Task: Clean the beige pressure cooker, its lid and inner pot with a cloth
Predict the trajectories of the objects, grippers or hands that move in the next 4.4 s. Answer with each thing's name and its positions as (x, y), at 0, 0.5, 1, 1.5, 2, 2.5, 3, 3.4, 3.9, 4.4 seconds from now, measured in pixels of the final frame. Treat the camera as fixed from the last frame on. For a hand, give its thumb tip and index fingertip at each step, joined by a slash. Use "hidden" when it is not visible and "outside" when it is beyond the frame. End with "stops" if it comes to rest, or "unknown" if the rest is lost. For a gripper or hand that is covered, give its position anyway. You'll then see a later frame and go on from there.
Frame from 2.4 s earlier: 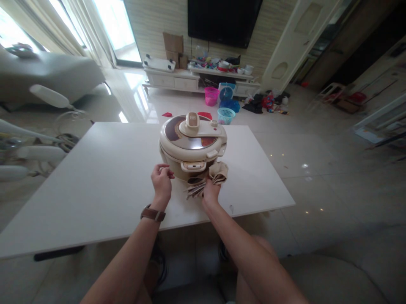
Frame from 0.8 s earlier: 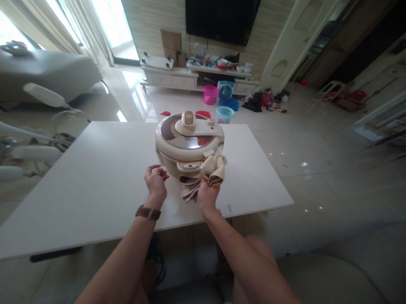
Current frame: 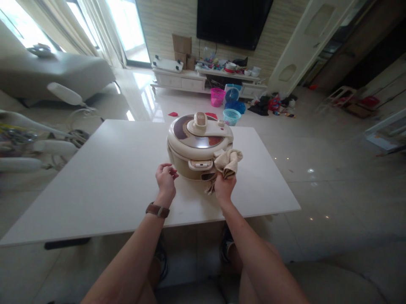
beige pressure cooker: (200, 146) (200, 146) (200, 146) (200, 146) (199, 146) (194, 147) (181, 149) (180, 149) (180, 153) (181, 158)
beige cloth: (225, 165) (210, 180) (210, 182) (219, 177) (229, 171) (231, 171) (224, 172) (224, 172) (226, 170) (227, 170)
left hand: (172, 169)/(170, 166) (175, 168)/(173, 166) (169, 169)/(166, 166) (188, 171)/(190, 171) (206, 167)/(209, 174) (187, 165)/(188, 175) (158, 168)/(167, 173) (195, 164)/(198, 170) (178, 176)/(180, 184) (174, 191)/(155, 173)
right hand: (219, 170)/(220, 164) (210, 173)/(216, 169) (214, 171)/(217, 167) (222, 171)/(224, 167) (232, 165)/(235, 164) (233, 164)/(235, 163) (226, 164)/(229, 162) stops

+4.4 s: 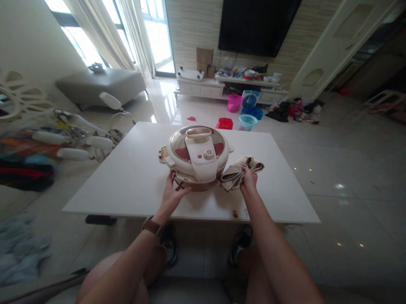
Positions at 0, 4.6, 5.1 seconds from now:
beige pressure cooker: (198, 157) (207, 145) (207, 145)
beige cloth: (240, 172) hidden (192, 172)
right hand: (241, 166)/(244, 165) (218, 166)/(224, 156) (218, 167)/(225, 156)

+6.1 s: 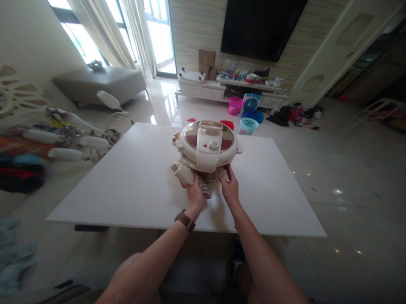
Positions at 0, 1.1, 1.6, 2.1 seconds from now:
beige cloth: (189, 177) (187, 177) (180, 170) (172, 162)

